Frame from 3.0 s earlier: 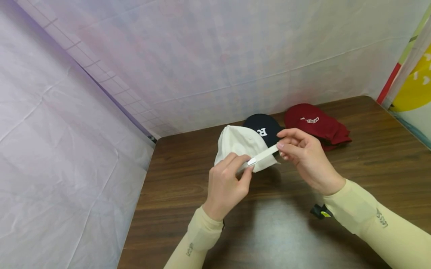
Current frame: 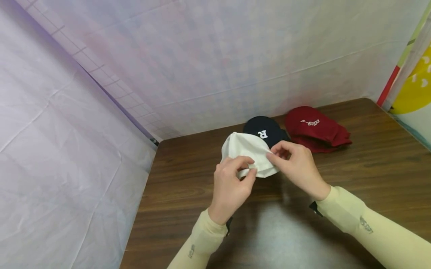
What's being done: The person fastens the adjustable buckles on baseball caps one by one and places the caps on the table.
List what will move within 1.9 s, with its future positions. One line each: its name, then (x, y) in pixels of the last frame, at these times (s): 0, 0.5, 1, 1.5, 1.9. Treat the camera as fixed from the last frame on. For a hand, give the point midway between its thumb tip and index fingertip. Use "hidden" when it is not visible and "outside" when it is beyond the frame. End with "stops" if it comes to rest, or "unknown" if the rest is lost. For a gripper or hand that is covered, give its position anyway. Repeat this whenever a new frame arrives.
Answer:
white baseball cap: (249, 155) (251, 166) (250, 170) (250, 171) hidden
left hand: (253, 167) (238, 155) (238, 149) (237, 156) unknown

